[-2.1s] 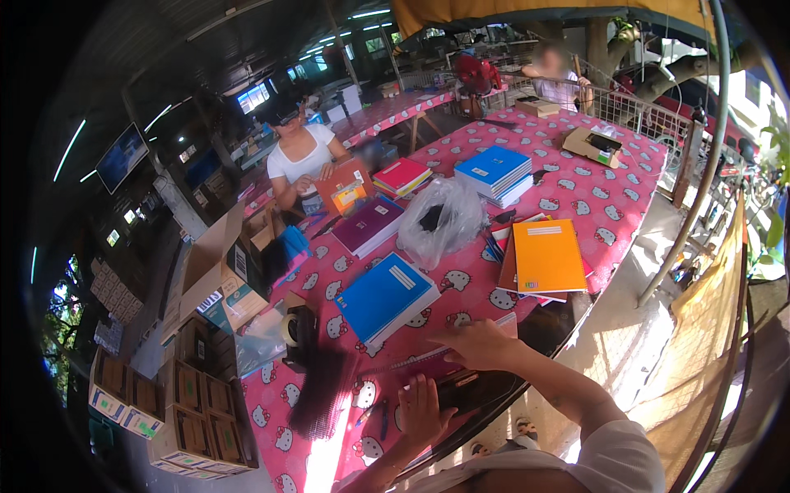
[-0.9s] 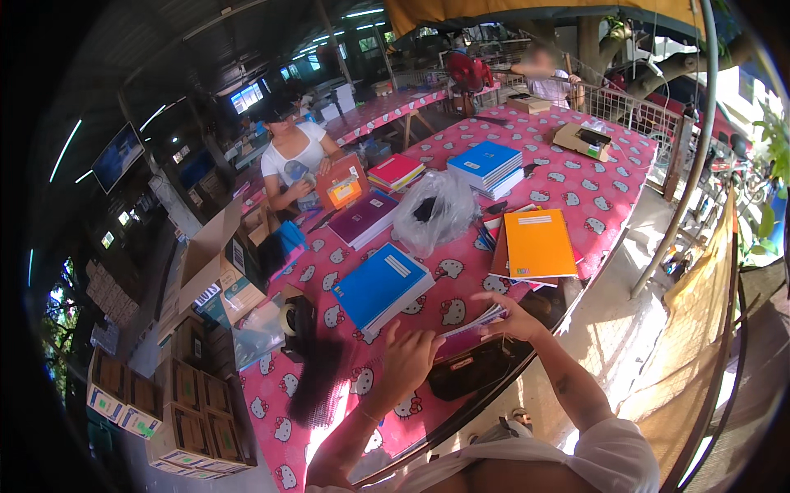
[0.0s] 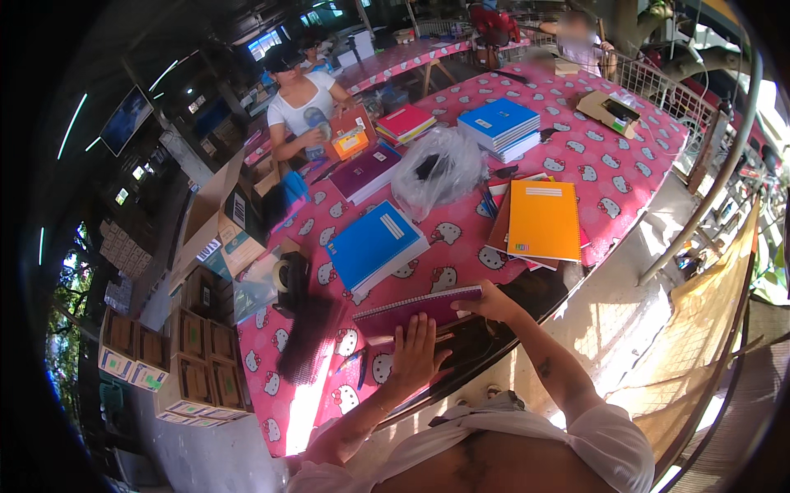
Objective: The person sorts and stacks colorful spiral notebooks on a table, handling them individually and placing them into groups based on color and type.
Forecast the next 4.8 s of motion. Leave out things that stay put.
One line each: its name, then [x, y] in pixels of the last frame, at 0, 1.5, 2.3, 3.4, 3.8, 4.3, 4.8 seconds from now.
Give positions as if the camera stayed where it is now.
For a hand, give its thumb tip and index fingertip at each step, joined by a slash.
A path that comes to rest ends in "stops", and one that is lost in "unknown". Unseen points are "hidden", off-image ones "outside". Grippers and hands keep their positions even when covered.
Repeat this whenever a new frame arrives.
purple spiral notebook: [417, 313] [412, 313] [443, 307] [444, 315] [453, 306] [521, 180] [536, 219]
notebook stack with orange cover: [542, 221] [542, 221] [542, 221] [542, 221] [542, 221] [570, 222] [570, 225]
dark wooden notebook holder: [467, 345] [467, 345] [447, 337] [437, 316] stops
blue-handled pliers: [354, 365] [354, 365] [355, 357] [359, 327] [360, 355] stops
left hand: [441, 330]/[416, 299] [478, 298]/[449, 264] [375, 360]/[361, 348] [372, 338]/[375, 328] [443, 311]/[444, 283] [486, 189]/[468, 177] [507, 225]/[503, 219]
right hand: [455, 303]/[448, 290] [454, 303]/[446, 290] [414, 352]/[400, 335] [402, 308]/[398, 295] [522, 222]/[533, 202] [561, 209]/[568, 196] [549, 195]/[548, 199]

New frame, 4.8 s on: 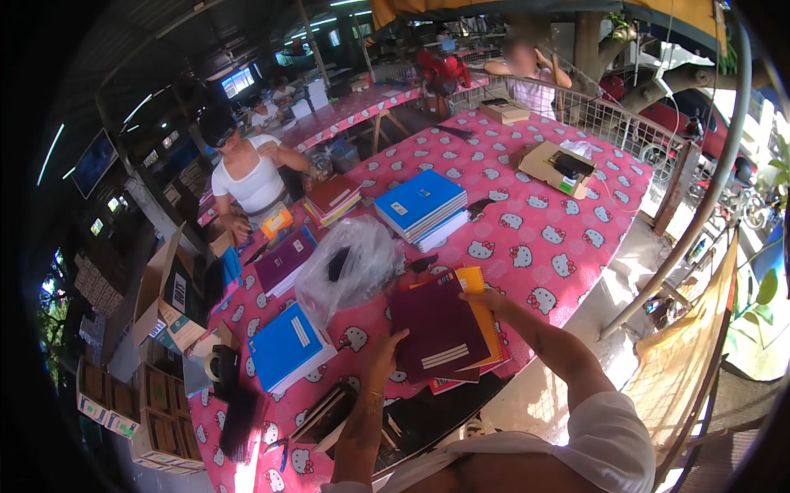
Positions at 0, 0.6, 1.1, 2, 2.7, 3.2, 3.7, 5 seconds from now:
purple spiral notebook: [438, 327] [475, 374] [474, 374] [479, 382] [469, 377] [462, 352] [425, 337] [423, 340]
notebook stack with orange cover: [481, 327] [481, 335] [480, 337] [484, 354] [474, 345] [470, 346] [434, 345] [427, 352]
light blue notebook: [285, 345] [285, 345] [285, 345] [285, 345] [285, 345] [285, 345] [285, 345] [308, 376]
left hand: [400, 341]/[399, 331] [424, 367]/[424, 341] [440, 374]/[439, 351] [439, 363]/[418, 328] [445, 374]/[429, 331] [421, 335]/[416, 327] [389, 338]/[379, 333] [242, 382]/[241, 373]
right hand: [453, 298]/[456, 297] [515, 388]/[545, 322] [504, 374]/[539, 328] [505, 385]/[529, 343] [496, 383]/[527, 338] [479, 327]/[489, 302] [431, 309]/[449, 294] [344, 417]/[344, 384]

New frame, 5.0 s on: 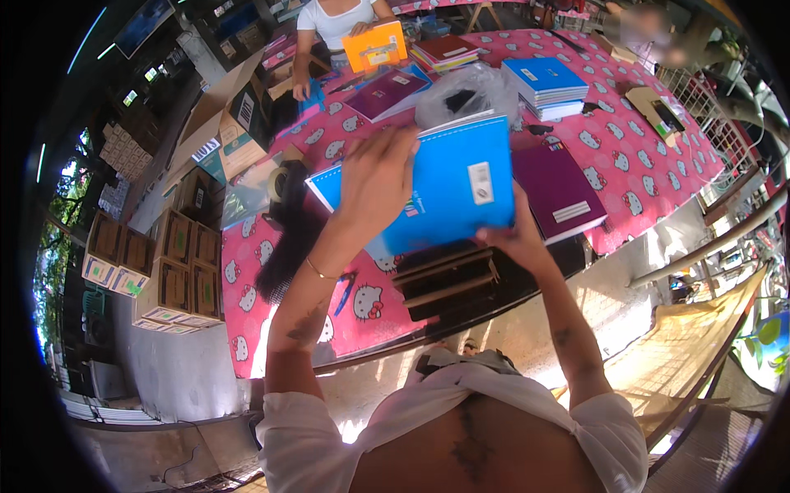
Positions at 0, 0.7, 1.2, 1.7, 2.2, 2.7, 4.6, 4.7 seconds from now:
light blue notebook: [432, 187] [433, 238] [438, 250] [441, 252] [446, 244] stops
thin spiral binding coil: hidden hidden hidden [304, 249] [345, 256] [337, 257] [367, 246] [372, 248]
left hand: [407, 146]/[410, 134] [446, 245]/[448, 224] [374, 283]/[369, 271] [317, 258]/[310, 244] [348, 261]/[347, 249] [358, 259]/[354, 248] [369, 255]/[362, 246] [370, 254]/[363, 245]
right hand: [481, 230]/[497, 192] [474, 251]/[478, 219] [465, 262]/[476, 235] [387, 288]/[378, 257] [378, 242]/[375, 237] [376, 243]/[373, 237] [384, 254]/[378, 244] [384, 254]/[378, 244]

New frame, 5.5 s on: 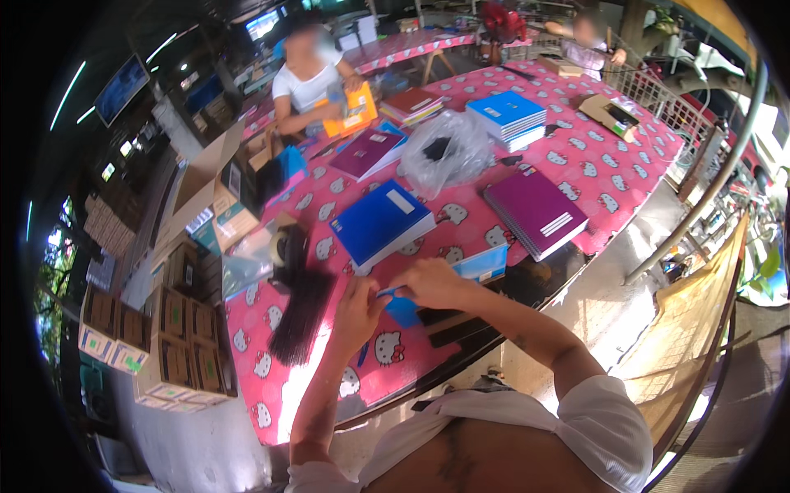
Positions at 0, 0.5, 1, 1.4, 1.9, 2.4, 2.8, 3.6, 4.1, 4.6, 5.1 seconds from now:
light blue notebook: [447, 281] [447, 281] [447, 282] [451, 282] [450, 278] [452, 277] [452, 275] [448, 283] [439, 281] [434, 283] [427, 285]
thin spiral binding coil: [385, 292] [386, 289] [391, 285] [398, 285] [419, 274] [429, 270] [436, 264] [448, 272] [440, 266] [438, 268] [428, 272]
left hand: [386, 292]/[377, 289] [387, 292]/[378, 288] [394, 294]/[384, 283] [410, 296]/[368, 273] [409, 278]/[370, 255] [426, 286]/[392, 258] [437, 291]/[404, 263] [436, 278]/[428, 275] [456, 290]/[426, 258] [450, 269]/[422, 233] [477, 273]/[447, 237]
right hand: [402, 295]/[397, 288] [402, 292]/[397, 285] [409, 287]/[404, 282] [412, 292]/[405, 287] [444, 273]/[434, 264] [439, 272]/[430, 262] [438, 283]/[427, 264] [471, 284]/[457, 271] stops

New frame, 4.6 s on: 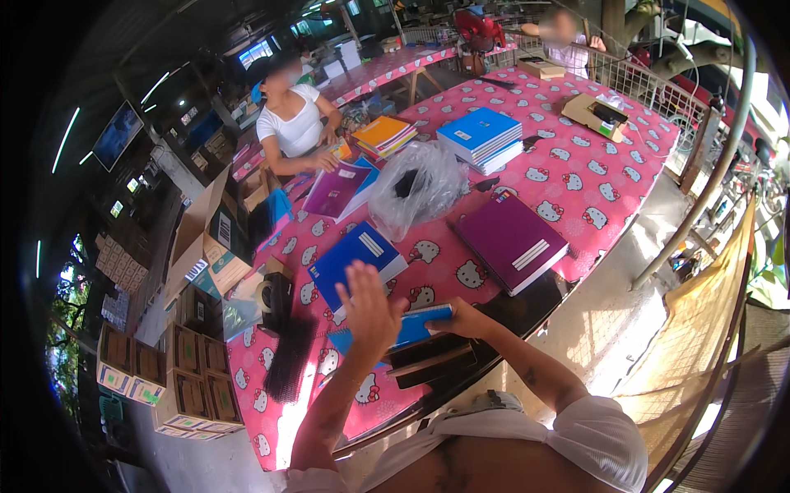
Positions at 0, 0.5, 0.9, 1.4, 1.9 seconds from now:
light blue notebook: [397, 330] [387, 334] [386, 332] [409, 329] [426, 328]
thin spiral binding coil: [400, 316] [388, 324] [390, 322] [397, 340] [377, 350]
left hand: [412, 316]/[378, 285] [436, 321]/[402, 287] [462, 354]/[436, 318] [397, 363]/[404, 350] [358, 383]/[339, 365]
right hand: [427, 330]/[420, 318] [427, 328]/[419, 314] [430, 328]/[422, 315] [426, 379]/[430, 362] [380, 374]/[364, 359]

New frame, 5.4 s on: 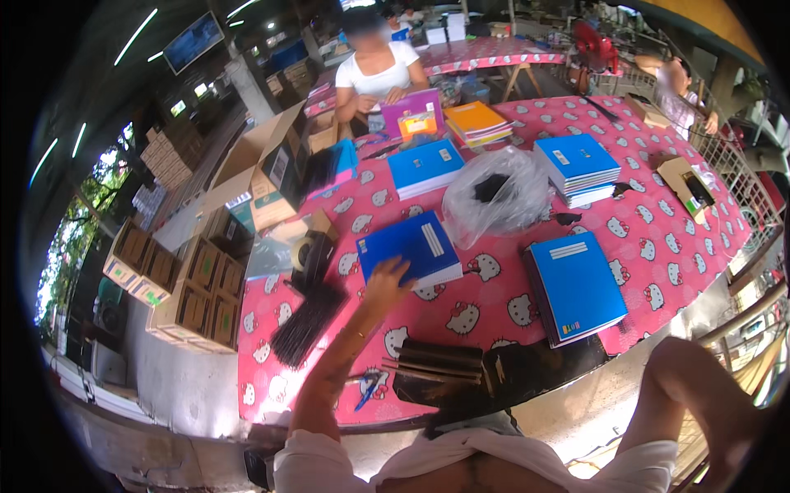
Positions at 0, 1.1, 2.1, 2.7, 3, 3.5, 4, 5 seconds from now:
dark blue notebook: [406, 249] [455, 355] [442, 351] [427, 358] [422, 359] [423, 360] [429, 355] [434, 351]
thin spiral binding coil: hidden hidden hidden [358, 341] [356, 340] [361, 335] [369, 332] [380, 329]
left hand: [413, 285]/[405, 264] [437, 338]/[441, 331] [380, 339]/[375, 320] [361, 351]/[361, 338] [362, 343]/[360, 335] [365, 337]/[364, 330] [371, 340]/[372, 328] [376, 330]/[374, 326]

